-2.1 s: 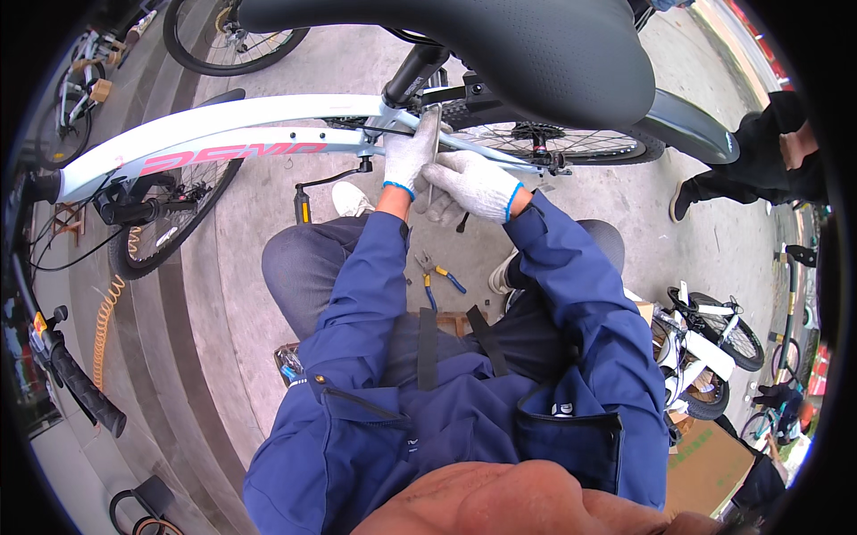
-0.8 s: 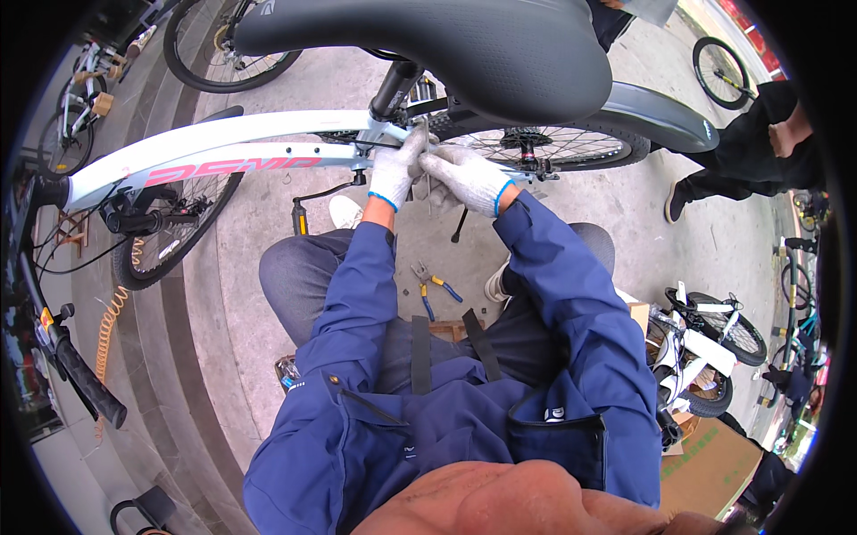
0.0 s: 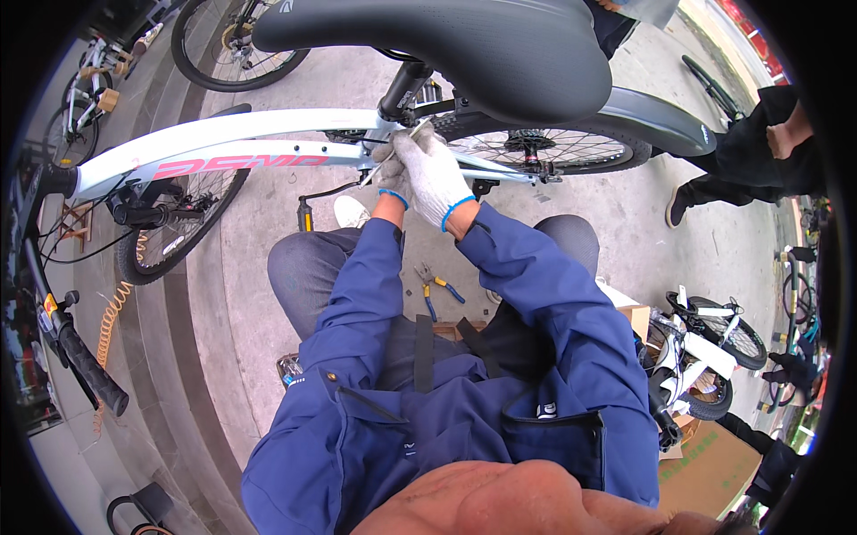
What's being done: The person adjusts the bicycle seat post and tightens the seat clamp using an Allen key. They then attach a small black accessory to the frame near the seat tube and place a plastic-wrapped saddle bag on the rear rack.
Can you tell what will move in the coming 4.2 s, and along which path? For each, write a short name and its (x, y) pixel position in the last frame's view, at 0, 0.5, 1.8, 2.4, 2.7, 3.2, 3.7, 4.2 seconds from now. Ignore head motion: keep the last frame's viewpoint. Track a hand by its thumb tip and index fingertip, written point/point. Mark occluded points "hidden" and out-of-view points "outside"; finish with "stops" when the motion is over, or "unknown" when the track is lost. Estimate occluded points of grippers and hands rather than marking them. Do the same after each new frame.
large silver Allen key: (402, 146) (435, 167) (424, 148) (441, 167) (440, 159) (436, 161) (396, 139) (405, 143)
left hand: (411, 138)/(425, 137) (425, 123)/(427, 137) (411, 137)/(422, 137) (429, 127)/(428, 139) (428, 124)/(429, 145) (428, 124)/(438, 140) (426, 151)/(428, 153) (419, 138)/(425, 138)
right hand: (402, 134)/(392, 137) (434, 144)/(425, 164) (421, 137)/(406, 150) (438, 148)/(431, 165) (441, 147)/(434, 168) (431, 173)/(430, 186) (372, 139)/(351, 153) (401, 143)/(385, 146)

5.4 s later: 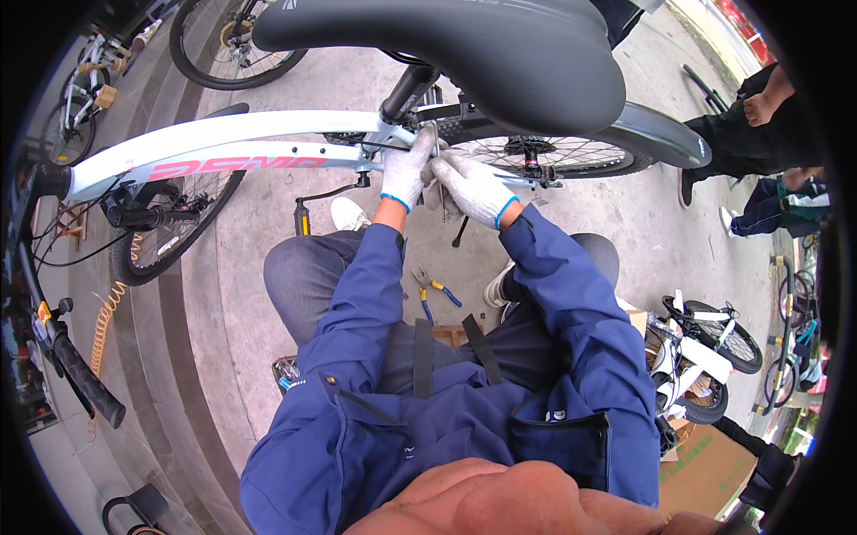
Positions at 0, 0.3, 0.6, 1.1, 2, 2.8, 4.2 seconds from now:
large silver Allen key: (439, 166) (433, 159) (399, 147) (415, 166) (440, 164) (391, 156) (442, 166)
left hand: (430, 127)/(437, 142) (434, 135)/(439, 151) (432, 162)/(433, 167) (419, 137)/(429, 138) (430, 126)/(437, 140) (433, 147)/(437, 158) (428, 124)/(431, 139)
right hand: (437, 169)/(431, 185) (415, 194)/(420, 199) (370, 157)/(358, 171) (418, 146)/(403, 156) (435, 174)/(433, 189) (382, 148)/(369, 156) (439, 156)/(432, 178)

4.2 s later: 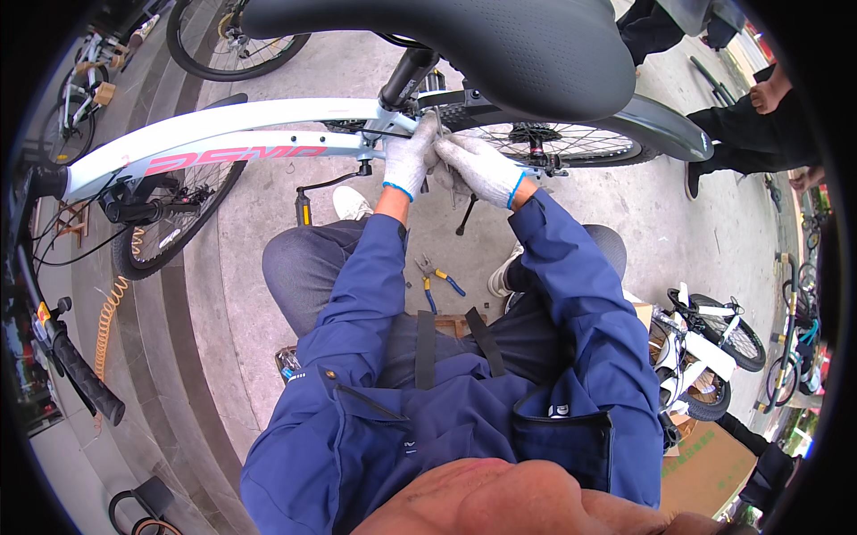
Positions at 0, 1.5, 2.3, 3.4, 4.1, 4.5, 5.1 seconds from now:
large silver Allen key: (445, 154) (403, 135) (437, 141) (442, 146) (425, 142) (416, 142) (440, 256)
left hand: (430, 111)/(433, 126) (419, 137)/(418, 136) (431, 119)/(431, 128) (433, 115)/(443, 128) (417, 146)/(418, 149) (393, 178)/(396, 183) (436, 318)/(432, 303)
right hand: (441, 143)/(434, 166) (380, 134)/(367, 145) (433, 139)/(422, 159) (433, 180)/(435, 191) (402, 166)/(392, 172) (393, 170)/(381, 176) (460, 280)/(462, 280)

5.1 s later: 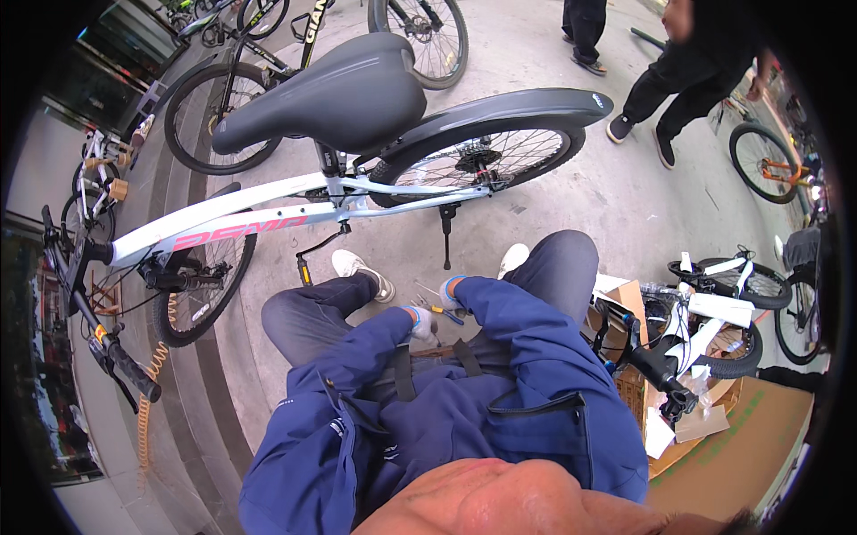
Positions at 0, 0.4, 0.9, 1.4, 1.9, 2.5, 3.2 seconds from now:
white bicycle with pink lettering: (325, 199) (325, 199) (325, 199) (325, 199) (325, 199) (325, 199) (308, 199)
left hand: (434, 345)/(431, 334) (308, 148)/(294, 140) (348, 145)/(343, 138) (342, 152)/(337, 143) (357, 147)/(349, 141) (352, 152)/(340, 132) (352, 193)/(363, 187)
right hand: (451, 309)/(455, 309) (371, 166)/(371, 163) (353, 160)/(363, 144) (346, 164)/(354, 151) (402, 187)/(406, 173) (509, 133)/(489, 95) (427, 42)/(423, 35)

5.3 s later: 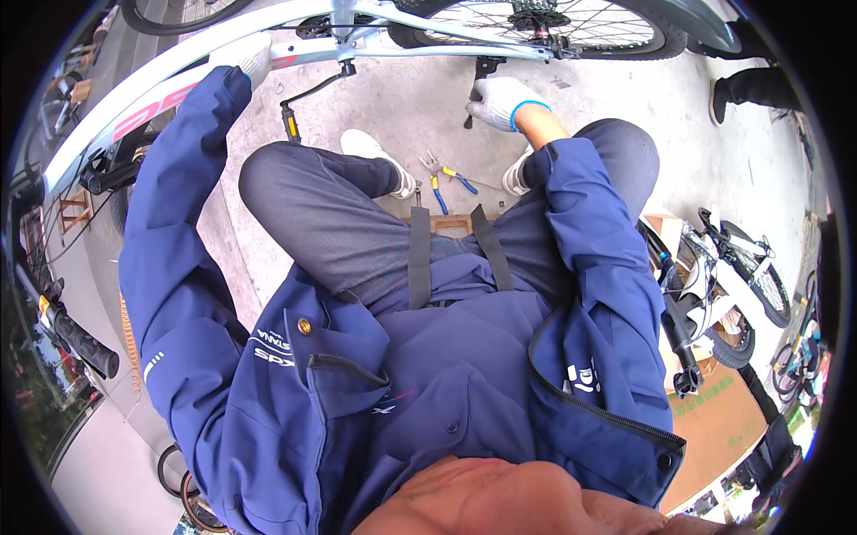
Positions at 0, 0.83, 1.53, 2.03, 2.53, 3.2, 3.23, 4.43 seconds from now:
white bicycle with pink lettering: (328, 27) (337, 24) (339, 24) (334, 23) (333, 22) (353, 20) (350, 19) outside
blue and yellow pliers: (441, 175) (442, 176) hidden hidden hidden (335, 230) stops
left hand: (267, 54)/(260, 48) (279, 44)/(273, 44) (276, 30)/(271, 32) (277, 26)/(272, 28) (271, 31)/(266, 34) (255, 68)/(249, 70) (248, 91)/(241, 93) (323, 282)/(326, 280)
right hand: (472, 105)/(480, 97) (465, 180)/(470, 175) (403, 210)/(405, 210) (441, 199)/(440, 196) (431, 206)/(437, 205) (324, 49)/(336, 52) (316, 43)/(332, 46) (322, 11)/(333, 9)

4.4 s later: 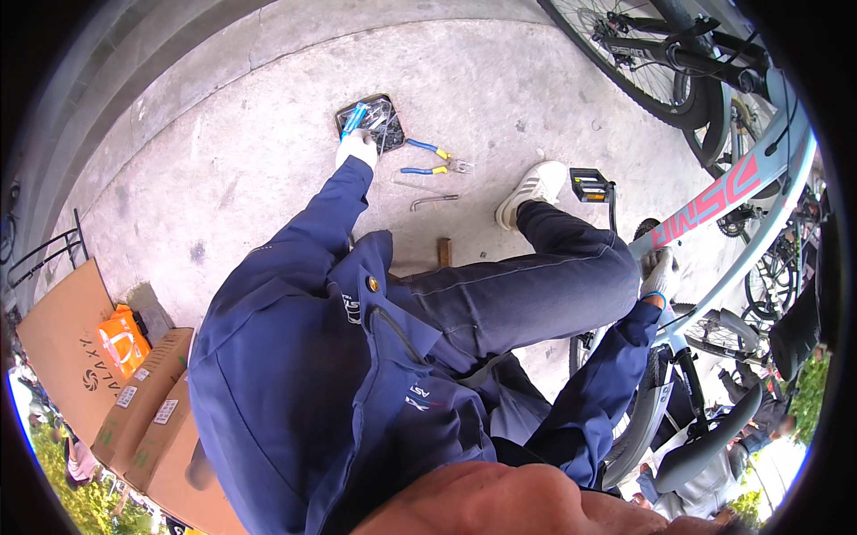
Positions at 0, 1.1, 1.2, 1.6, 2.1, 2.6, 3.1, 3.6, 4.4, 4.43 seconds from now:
white bicycle with pink lettering: (683, 267) (656, 291) (659, 283) (666, 281) (664, 282) (670, 278) (671, 279) (666, 282) (680, 294) (680, 294)
thin Allen key: hidden hidden hidden hidden (625, 182) (682, 256) (683, 258) (686, 241) (642, 222) (641, 224)
left hand: (368, 135)/(367, 135) (368, 103)/(360, 109) (360, 101)/(354, 107) (342, 109)/(339, 106) (627, 153)/(616, 146) (701, 243)/(685, 237) (704, 236)/(690, 229) (703, 214)/(690, 209) (667, 184)/(664, 207) (670, 186)/(665, 207)
right hand: (667, 247)/(663, 249) (659, 248)/(654, 248) (657, 245)/(650, 247) (656, 241)/(655, 240) (669, 254)/(664, 246) (675, 228)/(667, 229) (674, 228)/(669, 229) (670, 236)/(667, 233) (697, 272)/(699, 258) (694, 269)/(696, 256)

